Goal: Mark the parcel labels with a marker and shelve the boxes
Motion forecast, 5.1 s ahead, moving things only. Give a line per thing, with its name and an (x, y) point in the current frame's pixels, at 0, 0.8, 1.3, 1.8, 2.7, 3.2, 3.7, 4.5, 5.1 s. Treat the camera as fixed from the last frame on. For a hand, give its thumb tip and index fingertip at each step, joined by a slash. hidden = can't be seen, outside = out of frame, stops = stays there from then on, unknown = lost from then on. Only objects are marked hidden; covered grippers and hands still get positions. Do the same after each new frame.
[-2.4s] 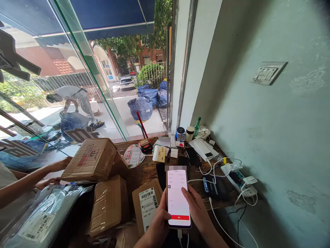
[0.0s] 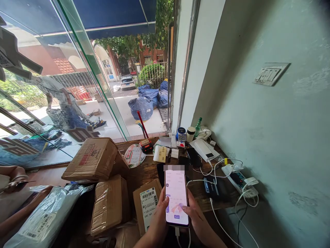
smartphone with lit screen: (176, 196) (176, 197) (177, 197) (178, 198) (196, 192) (185, 192) (174, 192) stops
small cardboard box with white barcode label: (148, 206) (148, 206) (148, 206) (148, 206) (154, 200) (155, 180) stops
left hand: (169, 196)/(170, 183) (166, 197)/(169, 183) (167, 198)/(169, 182) (165, 199)/(171, 184) (158, 220)/(154, 192) (132, 195)/(115, 187) unknown
right hand: (183, 203)/(177, 185) (181, 213)/(179, 185) (190, 198)/(185, 173) (192, 188)/(187, 168) (210, 187)/(192, 187) unknown

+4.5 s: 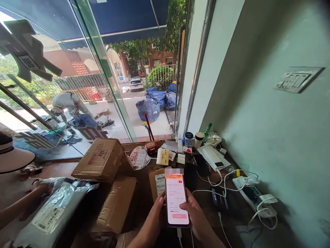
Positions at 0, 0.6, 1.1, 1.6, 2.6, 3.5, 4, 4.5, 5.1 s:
smartphone with lit screen: (176, 199) (178, 202) (179, 205) (181, 206) (180, 208) (183, 209) (179, 208) stops
left hand: (162, 199)/(168, 191) (166, 195)/(171, 187) (166, 199)/(171, 189) (174, 234)/(166, 192) (168, 227)/(171, 192) (170, 235)/(175, 194) (168, 226)/(168, 196) unknown
right hand: (178, 201)/(177, 187) (183, 195)/(179, 188) (186, 196)/(178, 192) (187, 195)/(180, 185) (184, 213)/(178, 191) (188, 183)/(180, 185) (182, 211)/(177, 195) (188, 213)/(183, 187) (181, 214)/(178, 190)

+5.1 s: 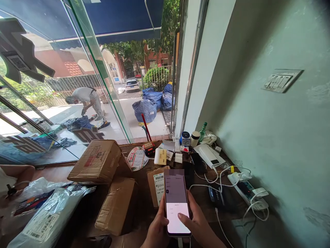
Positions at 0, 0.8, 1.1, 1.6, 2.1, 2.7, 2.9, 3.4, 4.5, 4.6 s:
left hand: (166, 223)/(167, 193) (165, 222)/(167, 191) (165, 222)/(166, 192) (164, 220)/(167, 191) (165, 220)/(167, 191) (167, 224)/(168, 190) (167, 224)/(168, 191) (168, 226)/(167, 189) stops
right hand: (180, 210)/(177, 188) (190, 210)/(182, 184) (184, 201)/(178, 185) (180, 208)/(175, 189) (180, 211)/(175, 189) (181, 191)/(174, 188) (181, 198)/(175, 187) (180, 202)/(174, 191) (183, 193)/(174, 193) (187, 192)/(176, 191)

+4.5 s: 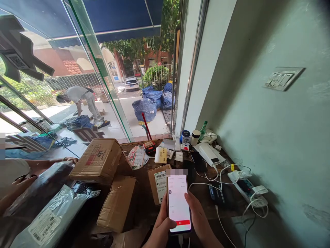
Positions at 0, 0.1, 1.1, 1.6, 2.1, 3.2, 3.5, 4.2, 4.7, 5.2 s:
smartphone with lit screen: (179, 202) (178, 201) (168, 201) (163, 201) (163, 203) (172, 197) stops
right hand: (184, 191)/(175, 191) (188, 189)/(176, 189) (185, 172)/(191, 170) (185, 171)/(191, 169) (184, 172)/(191, 169) (177, 210)/(174, 181) (181, 206)/(174, 186) (179, 202)/(172, 187) (177, 210)/(174, 185) (178, 208)/(175, 186)

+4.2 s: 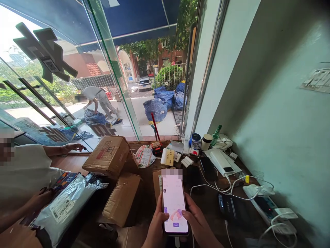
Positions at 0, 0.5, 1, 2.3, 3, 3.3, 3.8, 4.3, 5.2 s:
left hand: (166, 215)/(164, 189) (168, 222)/(161, 190) (168, 211)/(159, 191) (165, 212)/(165, 190) (168, 218)/(171, 194) (165, 213)/(167, 193) (165, 213)/(168, 193) (163, 210)/(166, 192) (163, 211)/(165, 191)
right hand: (181, 209)/(176, 191) (178, 217)/(178, 190) (180, 215)/(179, 191) (182, 211)/(177, 189) (189, 202)/(181, 172) (185, 195)/(175, 185) (183, 193)/(174, 189) (194, 215)/(189, 188) (191, 237)/(180, 210)

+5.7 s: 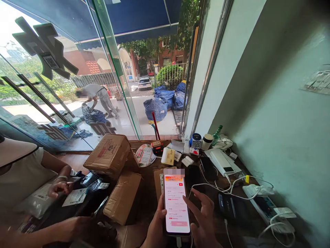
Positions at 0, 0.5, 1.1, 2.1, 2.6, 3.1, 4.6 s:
smartphone with lit screen: (176, 203) (177, 204) (176, 205) (176, 205) (176, 204) (176, 207) (175, 212)
left hand: (165, 210)/(167, 191) (166, 219)/(167, 191) (166, 232)/(165, 189) (165, 227)/(168, 191) (166, 228)/(167, 191) (164, 229)/(167, 193) (164, 234)/(167, 197)
right hand: (191, 224)/(183, 198) (183, 199)/(175, 186) (187, 199)/(183, 177) (178, 207)/(174, 187) (184, 207)/(179, 184) (179, 214)/(173, 188) (181, 215)/(179, 193)

